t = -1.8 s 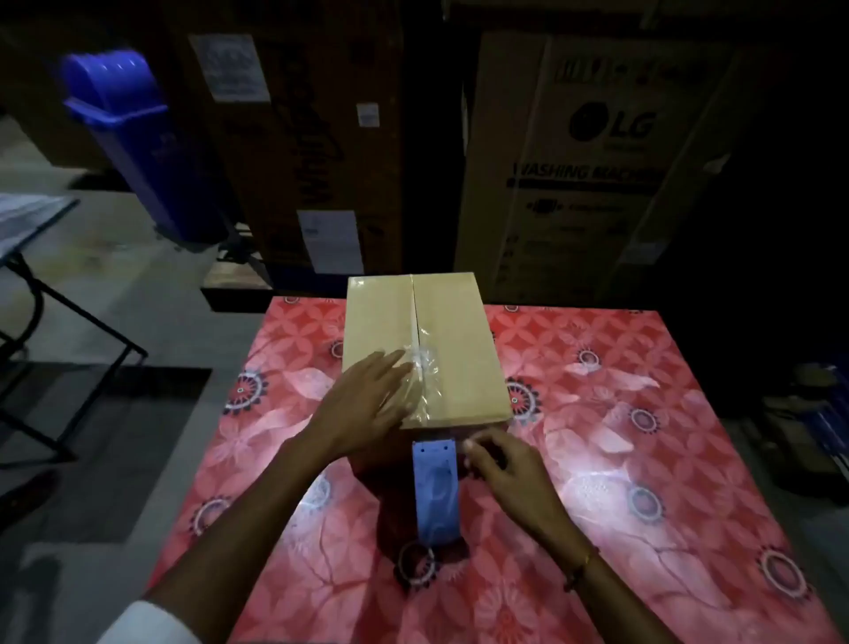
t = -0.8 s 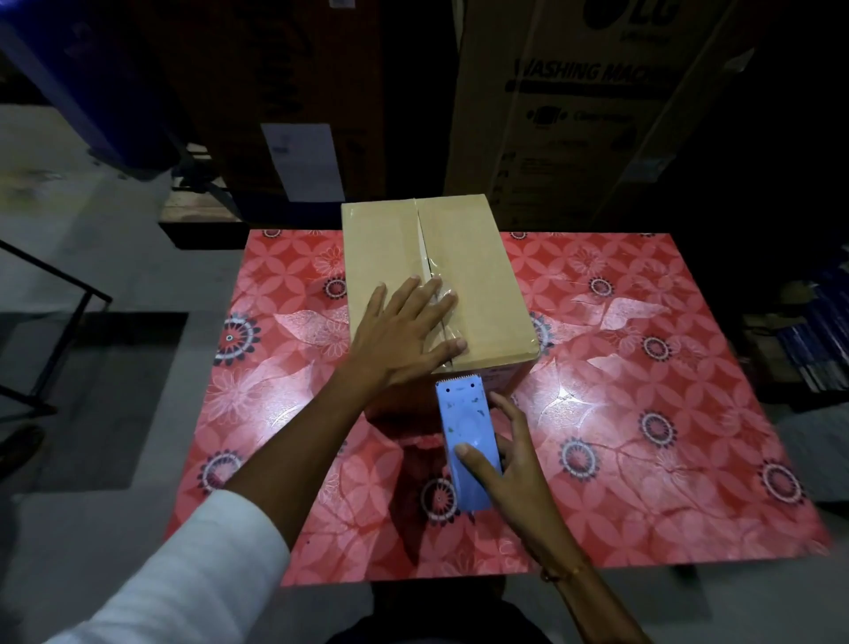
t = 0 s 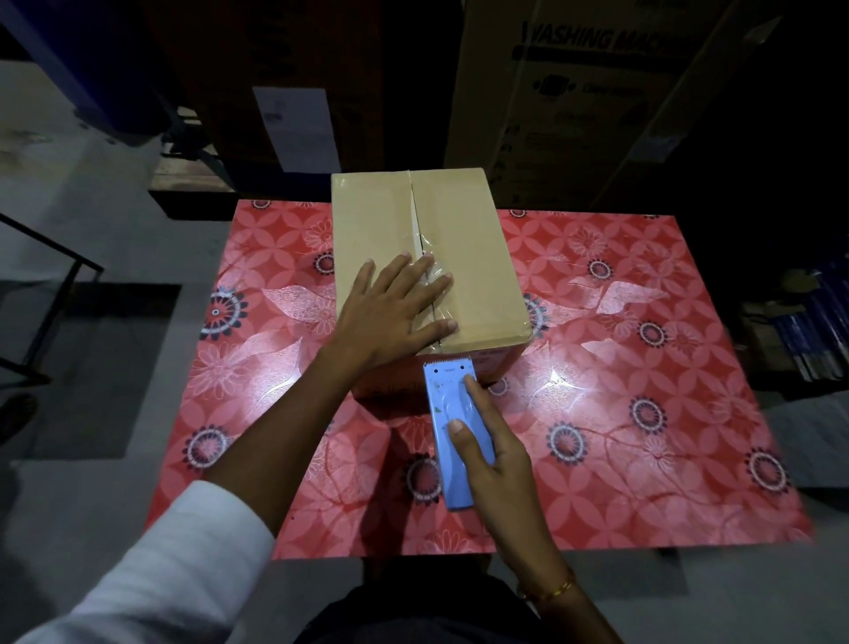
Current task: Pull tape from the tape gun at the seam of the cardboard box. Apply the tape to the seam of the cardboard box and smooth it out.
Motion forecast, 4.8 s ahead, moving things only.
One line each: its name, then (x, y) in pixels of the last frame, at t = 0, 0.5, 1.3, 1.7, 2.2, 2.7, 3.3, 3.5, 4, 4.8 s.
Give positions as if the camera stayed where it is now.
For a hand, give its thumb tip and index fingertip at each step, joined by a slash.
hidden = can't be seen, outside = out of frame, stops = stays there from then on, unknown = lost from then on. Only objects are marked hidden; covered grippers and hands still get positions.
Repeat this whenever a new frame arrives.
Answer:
blue tape gun with clear tape roll: (459, 433) (457, 434) (449, 488) (475, 460) (500, 452) (528, 444) (547, 435) (545, 434) (538, 431) (515, 387)
left hand: (449, 319)/(445, 271) (449, 319)/(445, 272) (449, 354)/(450, 293) (463, 350)/(449, 294) (396, 364)/(391, 301) (411, 361)/(404, 305) (485, 347)/(518, 386) (512, 353)/(526, 381) (507, 371)/(514, 394) (468, 340)/(480, 363)
right hand: (454, 422)/(464, 376) (452, 421)/(460, 379) (439, 455)/(449, 431) (479, 431)/(480, 400) (506, 426)/(496, 389) (557, 427)/(520, 398) (567, 410)/(533, 388) (559, 429)/(541, 389) (543, 434)/(537, 389) (508, 424)/(520, 357)

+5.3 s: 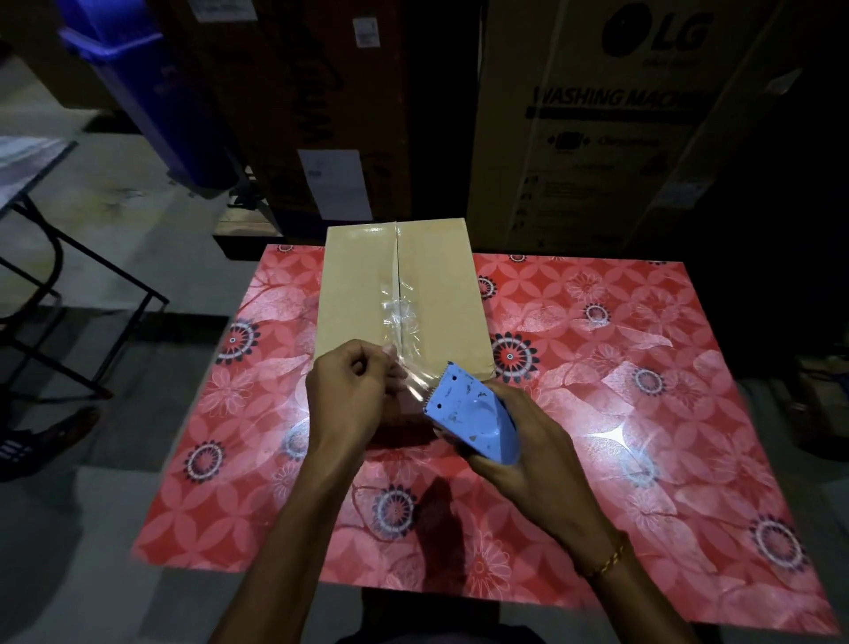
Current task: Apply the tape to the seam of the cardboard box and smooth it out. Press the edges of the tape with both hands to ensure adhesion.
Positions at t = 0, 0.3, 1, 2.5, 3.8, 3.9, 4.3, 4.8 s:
blue tape gun with clear tape roll: (472, 417) (476, 472) (502, 442) (452, 325) (442, 318) (445, 317) (440, 315) (440, 321)
left hand: (389, 348)/(396, 366) (414, 392)/(421, 405) (412, 395)/(388, 358) (365, 247)/(364, 264) (378, 223)/(373, 236) (384, 220)/(378, 236) (395, 229)/(389, 244) (403, 278)/(401, 265)
right hand: (463, 453)/(476, 388) (468, 481)/(469, 429) (493, 445)/(491, 392) (442, 291)/(431, 309) (440, 265)/(429, 281) (434, 241)/(422, 245) (406, 244)/(402, 248) (412, 245)/(409, 248)

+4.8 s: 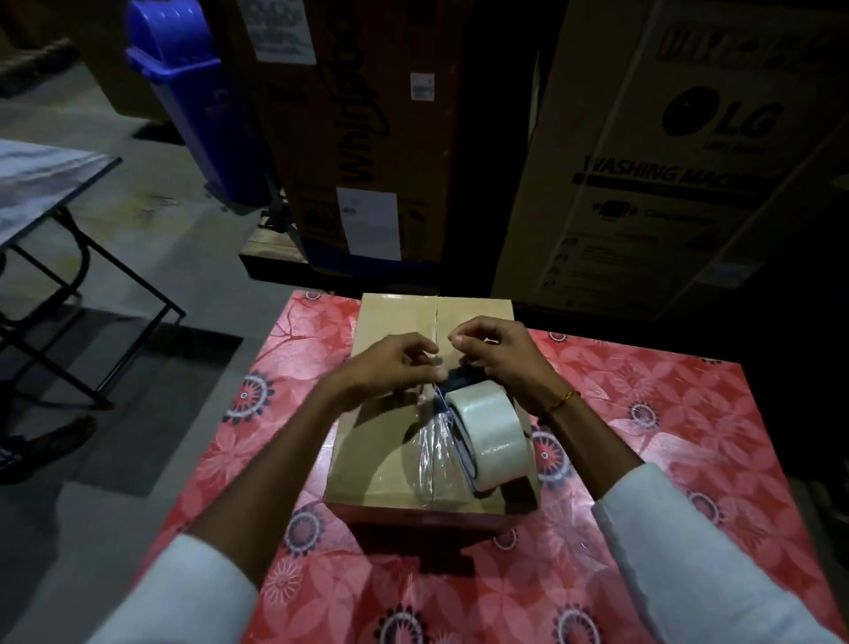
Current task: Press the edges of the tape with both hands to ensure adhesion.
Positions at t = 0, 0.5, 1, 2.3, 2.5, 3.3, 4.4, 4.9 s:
blue tape gun with clear tape roll: (480, 429) (479, 423) (477, 420) (480, 417) (479, 415) (480, 413) (474, 406) (474, 406)
left hand: (444, 374)/(441, 353) (434, 348)/(436, 349) (437, 341)/(439, 343) (442, 343)/(438, 348) (441, 342)/(435, 348) (440, 340)/(434, 346) (400, 335)/(426, 338) (435, 335)/(434, 349)
right hand: (458, 339)/(454, 339) (459, 340)/(453, 337) (465, 348)/(459, 332) (475, 349)/(471, 344) (473, 345)/(468, 342) (475, 339)/(467, 341) (459, 338)/(450, 335) (450, 332)/(446, 315)

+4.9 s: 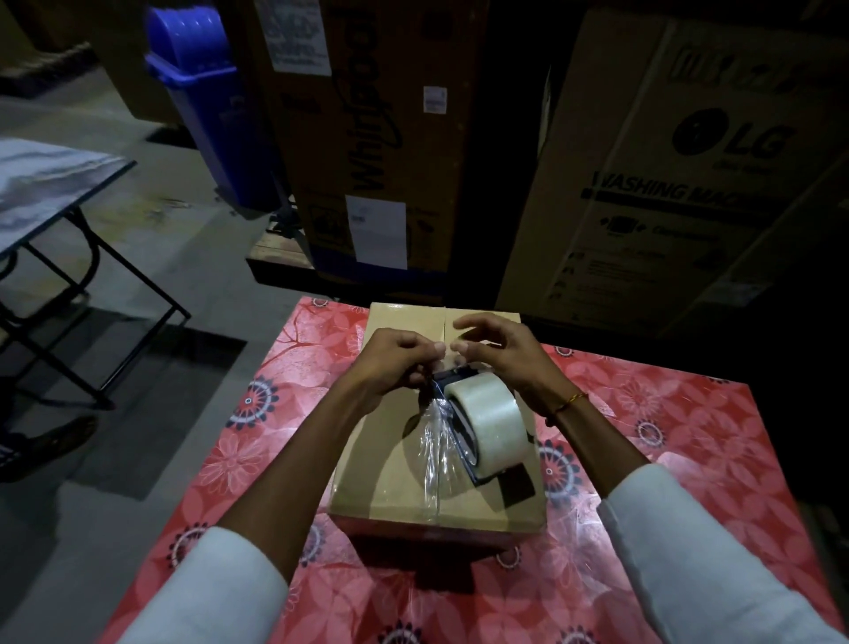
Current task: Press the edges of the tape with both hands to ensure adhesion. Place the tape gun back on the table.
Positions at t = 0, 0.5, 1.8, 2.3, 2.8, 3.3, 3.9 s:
blue tape gun with clear tape roll: (480, 421) (478, 420) (480, 435) (517, 487) (638, 612) (670, 625) (661, 609)
left hand: (443, 348)/(442, 361) (450, 343)/(443, 358) (443, 349)/(439, 343) (502, 387)/(505, 372) (635, 487)/(626, 513) (670, 540)/(649, 547) (642, 524)/(633, 520)
right hand: (458, 345)/(455, 328) (456, 336)/(448, 345) (486, 379)/(464, 385) (542, 431)/(506, 418) (664, 568)/(638, 533) (674, 576)/(663, 565) (661, 564)/(651, 559)

